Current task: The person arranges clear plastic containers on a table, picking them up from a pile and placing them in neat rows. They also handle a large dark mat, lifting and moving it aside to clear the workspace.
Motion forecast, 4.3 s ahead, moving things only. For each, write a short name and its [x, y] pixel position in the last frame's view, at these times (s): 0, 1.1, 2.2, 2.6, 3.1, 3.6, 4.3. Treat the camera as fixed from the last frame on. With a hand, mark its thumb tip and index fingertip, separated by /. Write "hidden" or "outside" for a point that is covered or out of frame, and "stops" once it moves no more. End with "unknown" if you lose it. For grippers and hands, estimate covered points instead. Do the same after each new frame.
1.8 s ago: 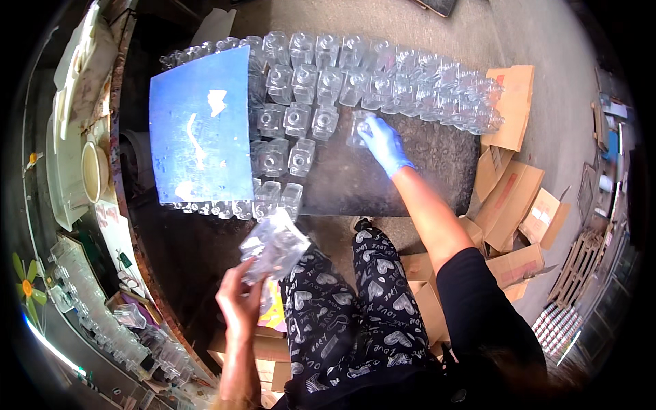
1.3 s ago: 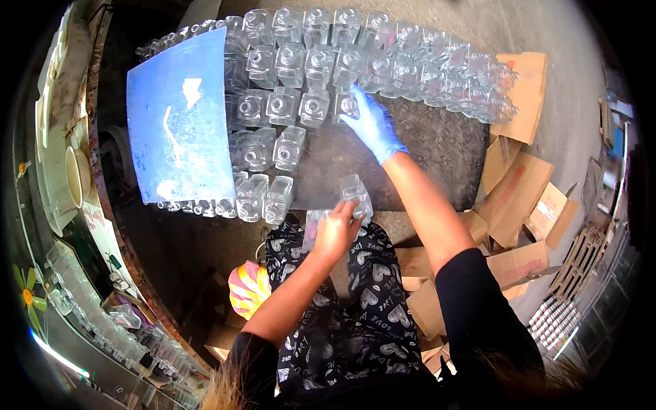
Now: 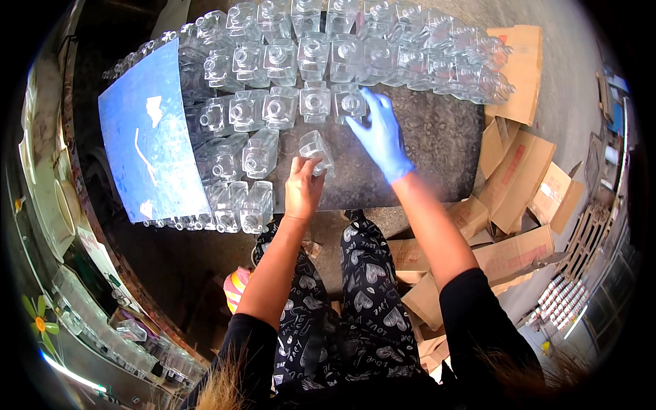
clear square bottle: [316, 151] [384, 106] hidden hidden hidden hidden [376, 107]
clear square bottle: hidden hidden outside outside outside outside [366, 291]
clear square bottle: hidden hidden outside outside outside outside [292, 376]
clear square bottle: hidden hidden [316, 405] [327, 405] outside [361, 408] [317, 397]
left hand: [325, 174]/[321, 160] [307, 251]/[302, 235] [352, 374]/[349, 375] outside outside outside [297, 389]/[288, 388]
right hand: [356, 115]/[364, 96] [384, 108]/[394, 95] [251, 238]/[245, 234] [243, 349]/[241, 346] outside outside [370, 317]/[374, 307]

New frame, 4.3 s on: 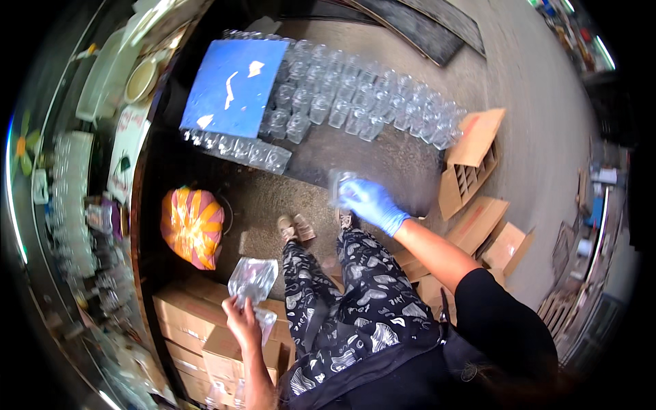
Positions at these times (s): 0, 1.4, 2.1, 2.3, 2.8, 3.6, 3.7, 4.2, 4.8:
clear square bottle: [344, 190] [390, 129] stops
clear square bottle: [252, 280] [365, 156] [408, 146] [408, 139] stops
clear square bottle: [262, 324] [342, 166] [340, 165] [341, 165] [389, 172] [421, 146] [424, 146] hidden hidden
left hand: [249, 299]/[240, 297] [351, 155]/[346, 148] [341, 175]/[343, 165] [342, 176]/[344, 167] [391, 178]/[394, 162] [334, 236]/[332, 226] [324, 247]/[321, 238] [296, 303]/[288, 297] [235, 399]/[238, 403]
right hand: [345, 197]/[350, 191] [362, 164]/[367, 149] [409, 150]/[413, 145] [407, 140]/[412, 138] [402, 179]/[404, 163] [423, 146]/[427, 141] [425, 147]/[430, 139] [402, 198]/[398, 191] [200, 367]/[195, 369]

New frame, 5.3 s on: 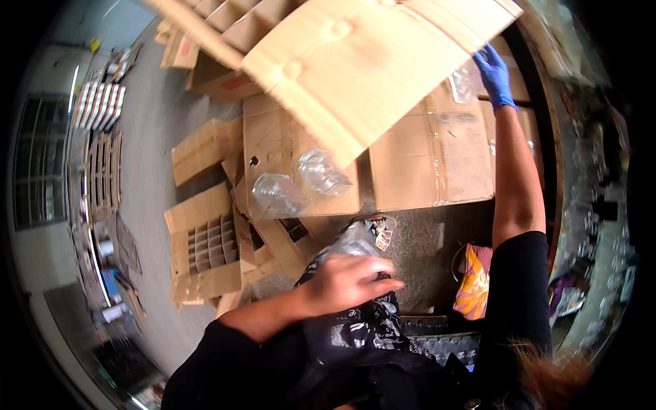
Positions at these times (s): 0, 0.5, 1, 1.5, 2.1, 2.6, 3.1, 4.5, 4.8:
clear square bottle: [324, 172] [324, 172] [325, 170] [431, 318] [295, 372] [295, 365] stops
clear square bottle: [354, 244] [241, 259] hidden hidden hidden hidden hidden [331, 397] [343, 400]
clear square bottle: [463, 82] [450, 138] [394, 194] [409, 352] [268, 359] [274, 353] [288, 356] [285, 363] [285, 363]
clear square bottle: [279, 194] [280, 195] [281, 196] [391, 307] [352, 385] [329, 371] [325, 369] [318, 386] [327, 378]
left hand: [394, 281]/[386, 270] [275, 205]/[262, 186] [279, 204]/[278, 190] [362, 273]/[382, 273] [365, 365]/[368, 371] [341, 355]/[343, 358] [338, 351]/[339, 355] [348, 355]/[351, 361] [352, 352]/[353, 358]
right hand: [472, 50]/[482, 36] [441, 88]/[445, 78] [330, 177]/[329, 172] [407, 321]/[424, 319] [294, 372]/[294, 374] [295, 365]/[293, 365] [287, 364]/[284, 364] [315, 358]/[315, 365] [321, 354]/[322, 359]

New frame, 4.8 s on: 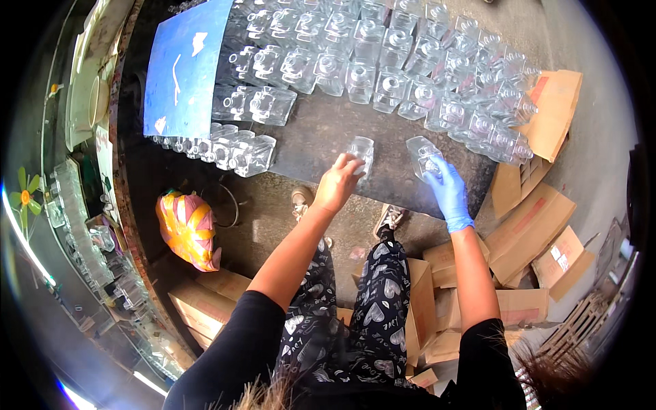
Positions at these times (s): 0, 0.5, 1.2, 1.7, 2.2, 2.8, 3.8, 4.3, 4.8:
clear square bottle: [360, 157] [314, 115] [317, 109] hidden hidden hidden [307, 111] stops
clear square bottle: [424, 157] [367, 155] [346, 112] hidden hidden hidden [336, 113] stops
clear square bottle: hidden hidden hidden hidden [127, 307] [133, 302] [140, 295] [262, 223] [316, 163]
clear square bottle: hidden hidden hidden hidden [135, 295] [151, 312] [152, 328] [245, 267] [277, 205]
clear square bottle: hidden hidden hidden hidden hidden [123, 284] [162, 283] [376, 170] [369, 129]
clear square bottle: hidden hidden hidden hidden hidden hidden [207, 284] [421, 232] [409, 184]
left hand: [361, 177]/[361, 161] [312, 125]/[307, 114] [294, 149]/[289, 122] [188, 301]/[187, 300] [127, 296]/[125, 301] [131, 299]/[132, 302] [140, 304]/[135, 300] [254, 235]/[246, 225] [317, 178]/[312, 168]
right hand: [429, 176]/[435, 158] [372, 165]/[378, 151] [333, 116]/[341, 98] [352, 190]/[354, 180] [124, 282]/[119, 277] [121, 291]/[117, 282] [158, 304]/[154, 296] [362, 186]/[374, 176] [366, 135]/[375, 129]

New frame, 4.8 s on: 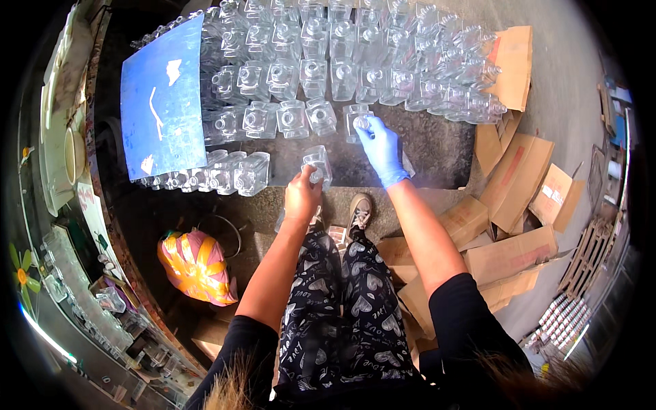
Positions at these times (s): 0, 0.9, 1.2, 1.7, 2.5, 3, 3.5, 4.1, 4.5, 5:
clear square bottle: [317, 166] [318, 168] [318, 168] [318, 168] [368, 230] [407, 192] [402, 185] [405, 182] [400, 178] [408, 173]
clear square bottle: [287, 217] [285, 171] [284, 162] [283, 165] stops
clear square bottle: [405, 164] [380, 125] [384, 129] stops
large dark mat: [348, 141] [348, 141] [348, 141] [348, 141] [348, 141] [348, 141] [348, 141] [393, 128] stops
left hand: [321, 180]/[313, 172] [288, 166]/[283, 158] [288, 158]/[285, 152] [289, 175]/[279, 161] [313, 228]/[306, 219] [338, 214]/[334, 205] [348, 193]/[344, 189] [354, 168]/[362, 168] stops
right hand: [359, 128]/[365, 121] [390, 103]/[388, 97] [302, 124]/[297, 110] [298, 146]/[302, 123] [359, 240]/[370, 235] [400, 197]/[408, 195] [394, 186]/[412, 187] [405, 179]/[410, 179] [390, 187]/[406, 191] [405, 177]/[407, 177]

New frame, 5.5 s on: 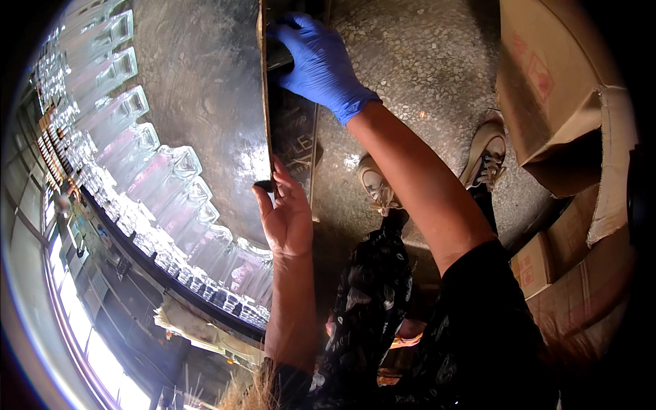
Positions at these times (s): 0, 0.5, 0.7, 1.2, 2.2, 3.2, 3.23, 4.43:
clear square bottle: [186, 200] [186, 200] [186, 200] [186, 200] [186, 200] [186, 200] [186, 200] [296, 144]
clear square bottle: [172, 171] [172, 171] [154, 191] [188, 200] [293, 103] hidden hidden hidden
large dark mat: [200, 113] [195, 134] [199, 134] [200, 137] [198, 120] [207, 148] stops
left hand: [250, 188]/[267, 163] [274, 233]/[299, 211] [267, 241]/[291, 218] [270, 223]/[295, 197] [258, 215]/[269, 196] [271, 216]/[291, 195] [272, 217]/[292, 195] [263, 228]/[275, 211]
right hand: [277, 68]/[273, 27] [175, 218]/[143, 189] [165, 209]/[141, 185] [198, 233]/[176, 200] [317, 125]/[312, 90] [231, 210]/[214, 185] [219, 229]/[199, 203] [320, 163]/[322, 133]

